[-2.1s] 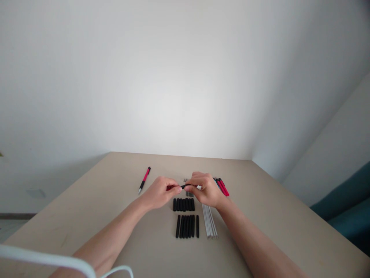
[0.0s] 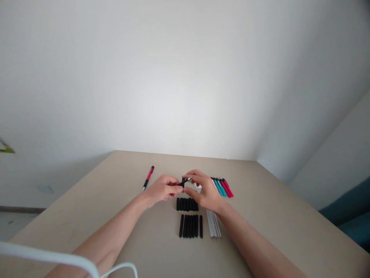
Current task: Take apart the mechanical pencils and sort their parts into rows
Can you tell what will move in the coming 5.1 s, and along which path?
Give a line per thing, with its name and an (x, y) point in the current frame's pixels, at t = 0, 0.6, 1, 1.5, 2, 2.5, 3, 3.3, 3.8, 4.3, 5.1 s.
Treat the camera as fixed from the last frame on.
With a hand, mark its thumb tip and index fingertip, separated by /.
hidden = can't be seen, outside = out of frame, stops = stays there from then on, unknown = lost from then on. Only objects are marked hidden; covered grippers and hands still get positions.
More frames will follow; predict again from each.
red pencil barrel with black top: hidden hidden (169, 183) (168, 191) (171, 191) (172, 188) (172, 187) (173, 187) (173, 186) (172, 187) hidden
black rubber grip: (182, 185) (180, 185) (178, 188) (172, 204) (176, 205) stops
black plastic tube: (184, 180) (179, 178) (176, 178) (176, 188) (180, 189) (180, 185) (184, 186) stops
left hand: (185, 189)/(175, 194) (183, 184)/(176, 192) (180, 189)/(179, 189) (174, 201)/(172, 198) (178, 198)/(174, 201) (180, 195)/(176, 197) (183, 187)/(182, 198) (183, 189)/(181, 192) (183, 188)/(181, 192) (181, 188)/(180, 195) (181, 185)/(180, 197)
right hand: (186, 189)/(182, 180) (181, 190)/(183, 180) (181, 190)/(180, 188) (186, 185)/(183, 185) (192, 179)/(189, 181) (184, 189)/(180, 184) (185, 185)/(183, 190) (186, 183)/(189, 193) (185, 183)/(189, 192) (186, 184)/(188, 191) (188, 183)/(187, 186)

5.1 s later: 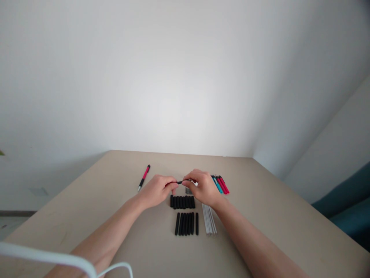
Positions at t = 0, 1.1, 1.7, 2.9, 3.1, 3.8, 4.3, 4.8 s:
black plastic tube: (180, 182) (180, 183) (180, 185) (185, 176) (185, 177) (190, 171) (183, 180) (171, 212)
left hand: (177, 183)/(176, 195) (179, 186)/(176, 191) (180, 186)/(175, 194) (179, 182)/(177, 186) (179, 182)/(176, 187) (175, 179)/(172, 188) (175, 177)/(171, 188) (172, 176)/(172, 183)
right hand: (184, 181)/(183, 184) (183, 182)/(189, 193) (183, 182)/(189, 193) (191, 175)/(186, 175) (191, 176)/(186, 176) (195, 169)/(193, 169) (188, 176)/(185, 177) (179, 209)/(172, 211)

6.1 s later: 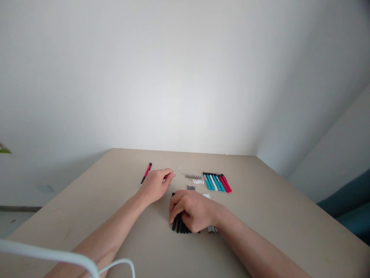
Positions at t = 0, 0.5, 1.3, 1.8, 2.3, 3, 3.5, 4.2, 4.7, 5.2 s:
thin white refill: (176, 170) (177, 170) (178, 175) (180, 176) (175, 167) (176, 169) (177, 168) (177, 169) (181, 173) (185, 171)
small metal spring: (179, 168) (179, 169) (181, 173) (186, 175) (186, 177) (185, 190) stops
right hand: (188, 216)/(170, 227) (187, 218)/(172, 231) (183, 181)/(182, 181) (190, 171)/(189, 177) (190, 176)/(190, 178) (195, 186)/(182, 190) (197, 185)/(184, 190) (197, 185)/(184, 190) (187, 173)/(186, 175) (192, 167)/(188, 170)

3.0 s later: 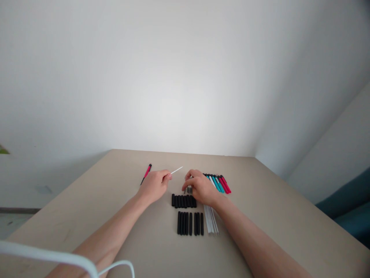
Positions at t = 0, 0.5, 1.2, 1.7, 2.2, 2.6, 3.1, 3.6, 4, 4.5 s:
thin white refill: (176, 170) (176, 170) (176, 170) (181, 174) (185, 172) (196, 193) (210, 198) (221, 208) (218, 215) (217, 216)
left hand: (170, 175)/(170, 183) (169, 175)/(170, 182) (170, 175)/(171, 182) (176, 178)/(175, 187) (178, 179)/(177, 189) (181, 186)/(182, 192) (179, 180)/(178, 184) (177, 179)/(173, 188) stops
right hand: (195, 188)/(181, 191) (196, 186)/(184, 191) (197, 187)/(184, 191) (186, 175)/(186, 177) (192, 168)/(188, 171) (184, 189)/(184, 189) (201, 187)/(205, 190) (217, 201)/(222, 206) (217, 205)/(222, 209) (216, 206)/(218, 210)

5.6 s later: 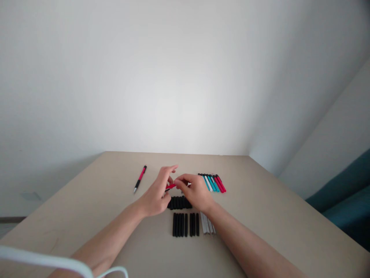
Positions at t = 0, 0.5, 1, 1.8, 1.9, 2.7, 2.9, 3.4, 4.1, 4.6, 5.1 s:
red pencil barrel with black top: (171, 187) (180, 172) (173, 174) (181, 201) (180, 201) (171, 182) (171, 182) (170, 181) (169, 181) (169, 181) (173, 183)
small white plastic piece: hidden hidden hidden (183, 174) (179, 175) (186, 177) (186, 178) (186, 180) stops
left hand: (168, 193)/(178, 168) (175, 181)/(174, 165) (169, 174)/(171, 170) (178, 189)/(185, 186) (177, 190)/(185, 184) (168, 175)/(174, 170) (167, 175)/(174, 169) (167, 174)/(173, 168) (166, 174)/(172, 168) (165, 173)/(171, 167) (168, 174)/(172, 172)
right hand: (176, 181)/(175, 187) (187, 170)/(187, 175) (181, 175)/(182, 181) (185, 171)/(181, 172) (182, 174)/(178, 175) (188, 175)/(186, 176) (188, 177)/(186, 177) (188, 179)/(185, 178) (190, 179)/(187, 180) (188, 180)/(187, 180) (187, 173)/(186, 177)

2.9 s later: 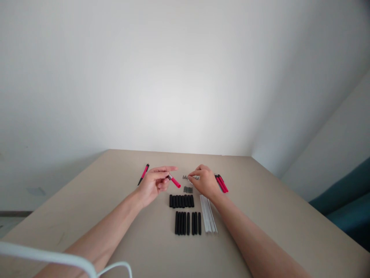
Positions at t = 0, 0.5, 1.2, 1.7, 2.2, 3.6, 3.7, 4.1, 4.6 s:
red pencil barrel with black top: (174, 181) (173, 180) (173, 180) (172, 180) (176, 181) (229, 183) (228, 183) stops
left hand: (170, 173)/(176, 168) (169, 172)/(176, 167) (169, 172)/(174, 167) (168, 172)/(174, 166) (171, 173)/(175, 171) (169, 168)/(171, 171) (168, 169)/(170, 171) (162, 167)/(164, 169) (145, 174)/(141, 173)
right hand: (190, 176)/(188, 177) (190, 178)/(187, 177) (192, 178)/(190, 180) (190, 179)/(189, 179) (189, 172)/(189, 176) (229, 179)/(229, 177) (228, 179)/(228, 177) (227, 180)/(226, 178) (216, 165)/(213, 162)

